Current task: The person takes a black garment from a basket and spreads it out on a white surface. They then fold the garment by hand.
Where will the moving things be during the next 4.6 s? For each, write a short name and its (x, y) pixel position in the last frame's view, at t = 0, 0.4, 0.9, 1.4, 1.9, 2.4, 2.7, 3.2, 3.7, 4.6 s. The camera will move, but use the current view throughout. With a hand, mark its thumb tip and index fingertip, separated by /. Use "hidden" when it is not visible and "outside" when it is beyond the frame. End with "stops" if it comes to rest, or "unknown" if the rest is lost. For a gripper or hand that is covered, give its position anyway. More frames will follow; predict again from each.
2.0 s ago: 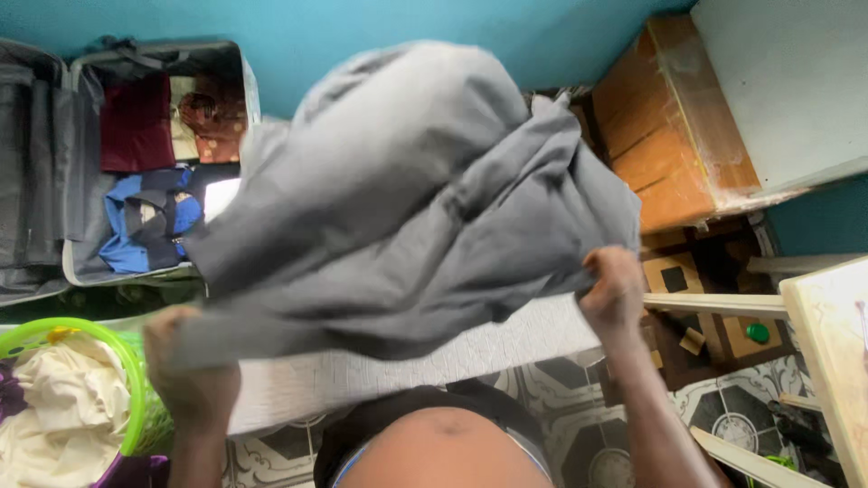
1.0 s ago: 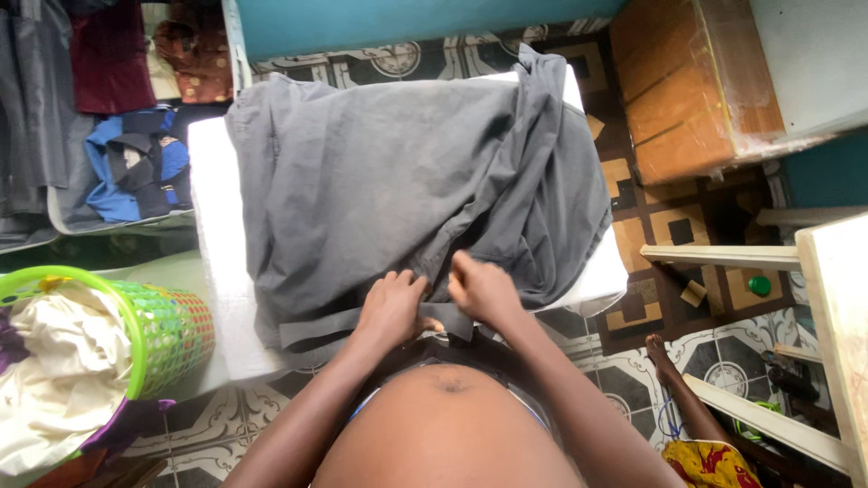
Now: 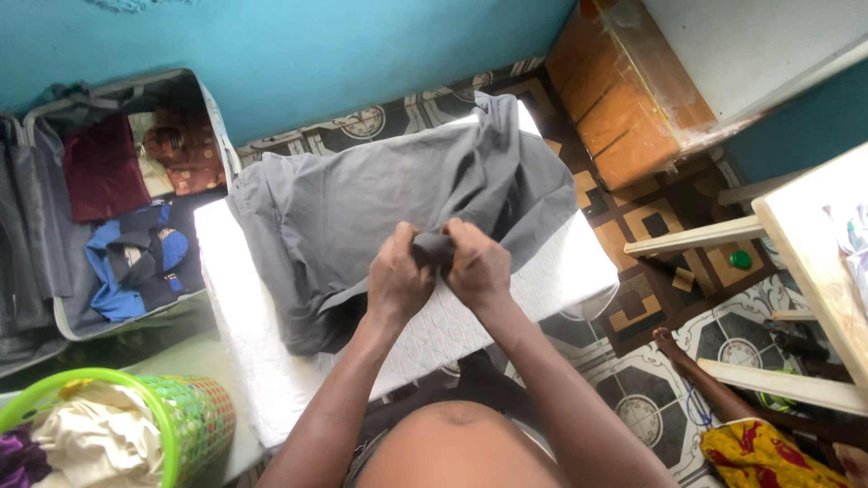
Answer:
dark grey shirt: (400, 210) (380, 201) (387, 210) (399, 215) (401, 212) (387, 214) (377, 208) (374, 212) (375, 223) (382, 234)
left hand: (427, 255)/(416, 236) (417, 262)/(415, 239) (429, 275)/(426, 249) (443, 254)/(439, 233) (422, 241)/(416, 227) (363, 233)/(352, 241) (392, 253)/(385, 244) (410, 255)/(401, 241) (385, 258)/(385, 243) (394, 263)/(383, 259)
right hand: (454, 245)/(449, 235) (460, 259)/(449, 234) (462, 256)/(457, 238) (468, 241)/(479, 236) (448, 237)/(450, 221) (396, 244)/(391, 228) (437, 242)/(424, 221) (431, 239)/(439, 231) (432, 237)/(428, 232) (424, 243)/(423, 240)

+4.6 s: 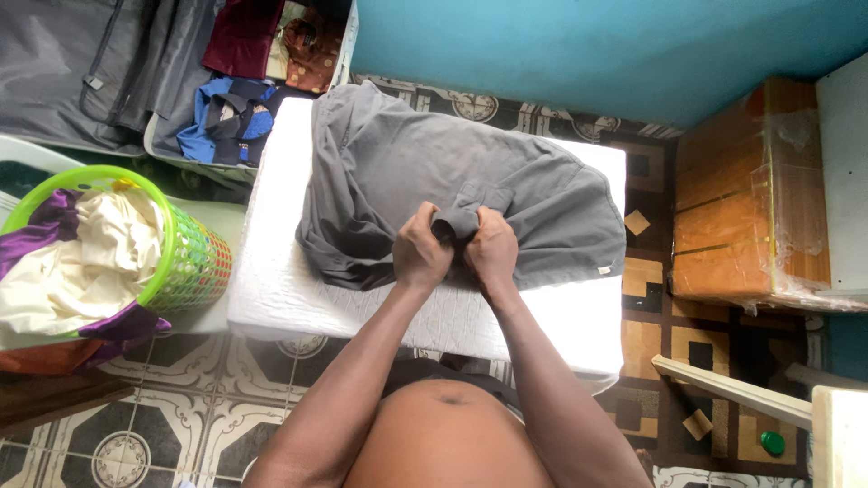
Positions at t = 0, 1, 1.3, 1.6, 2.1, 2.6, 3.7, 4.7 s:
dark grey shirt: (448, 197) (462, 193) (463, 188) (461, 189) (459, 191) (460, 192) stops
left hand: (443, 224)/(436, 215) (456, 220)/(458, 202) (452, 230)/(458, 207) (453, 220)/(451, 205) (450, 217)/(443, 211) (442, 218)/(442, 204) (460, 238)/(456, 213) (446, 223)/(438, 212)
right hand: (476, 226)/(476, 222) (491, 231)/(489, 216) (497, 226)/(499, 224) (487, 233)/(486, 218) (486, 228)/(483, 222) (480, 232)/(478, 215) (484, 238)/(495, 224) (467, 234)/(486, 232)

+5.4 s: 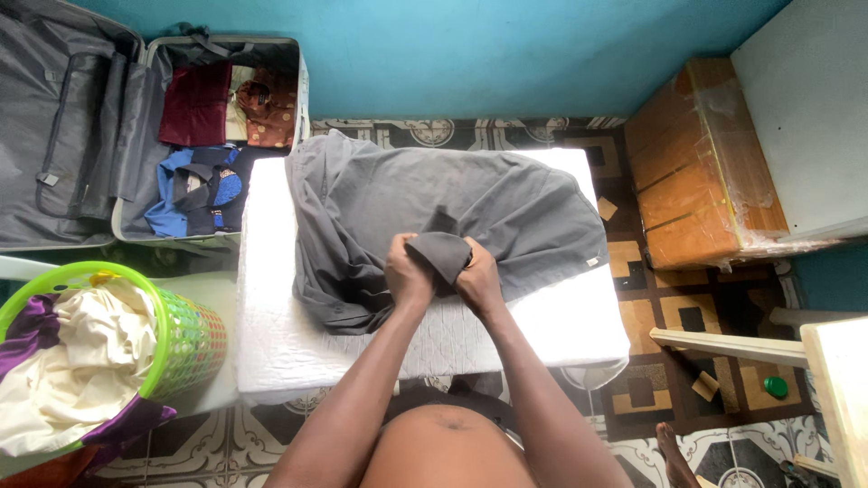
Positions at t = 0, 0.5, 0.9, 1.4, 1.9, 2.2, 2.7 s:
left hand: (423, 244)/(416, 239) (442, 260)/(431, 258) (422, 248)/(411, 243) (429, 254)/(434, 253) (431, 260)/(437, 260) (425, 250)/(439, 253) (402, 231)/(419, 236)
right hand: (442, 256)/(451, 255) (487, 248)/(480, 243) (444, 258)/(449, 243) (463, 255)/(453, 251) (468, 253)/(474, 229) (453, 257)/(453, 229) (439, 246)/(435, 225)

